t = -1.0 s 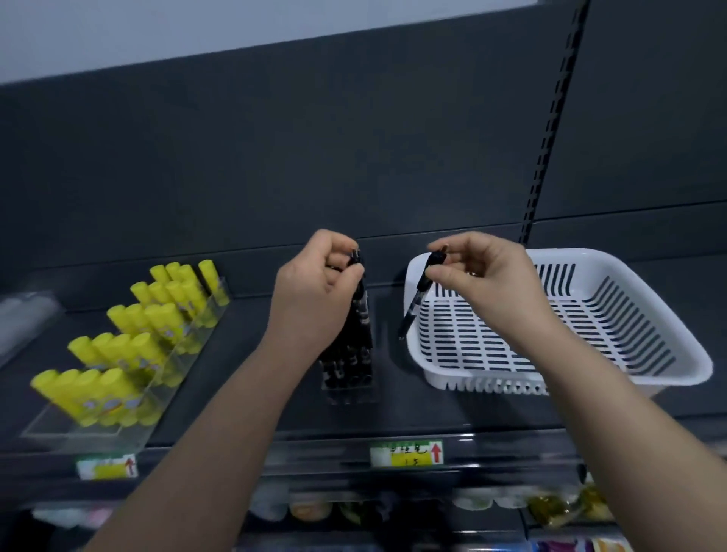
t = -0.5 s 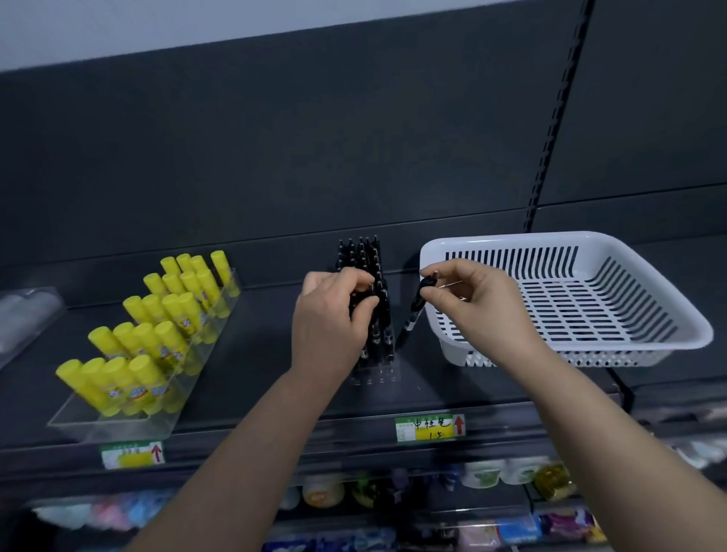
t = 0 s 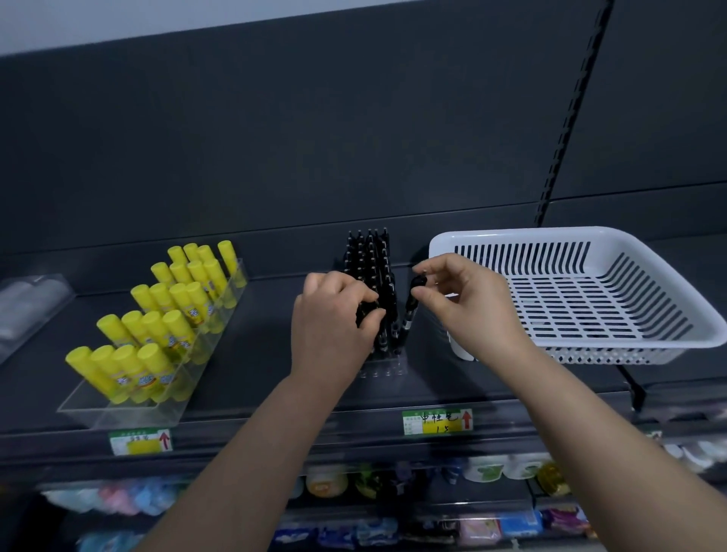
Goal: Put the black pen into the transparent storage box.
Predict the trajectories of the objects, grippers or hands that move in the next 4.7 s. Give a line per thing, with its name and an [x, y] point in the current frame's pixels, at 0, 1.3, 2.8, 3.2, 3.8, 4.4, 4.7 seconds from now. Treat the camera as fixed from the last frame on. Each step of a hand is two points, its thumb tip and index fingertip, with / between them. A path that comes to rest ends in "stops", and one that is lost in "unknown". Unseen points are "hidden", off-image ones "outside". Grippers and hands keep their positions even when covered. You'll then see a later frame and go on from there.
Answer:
black pen: [410, 307] [401, 320] hidden hidden hidden hidden hidden
white plastic basket: [570, 296] [570, 296] [570, 296] [567, 293] outside [682, 284] [682, 284]
left hand: [381, 309]/[373, 298] [368, 294]/[369, 264] [415, 298]/[424, 286] [450, 304]/[457, 302] [617, 290]/[620, 289] [399, 383]/[394, 372] [349, 364]/[343, 336]
right hand: [413, 287]/[413, 271] [442, 332]/[439, 307] [449, 335]/[445, 308] [537, 333]/[533, 335] outside/[707, 288] [458, 339]/[443, 315] [411, 350]/[409, 323]

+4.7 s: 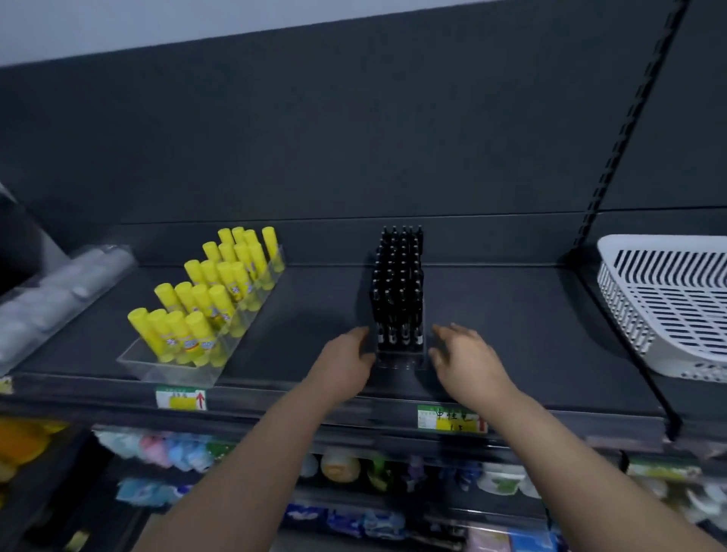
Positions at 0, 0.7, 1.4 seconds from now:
transparent storage box of black pens: [399, 296] [436, 298] [468, 299]
left hand: [371, 353]/[368, 325] [412, 353]/[418, 328] [444, 362]/[442, 335]
right hand: [433, 346]/[434, 320] [467, 354]/[460, 334] [512, 367]/[502, 343]

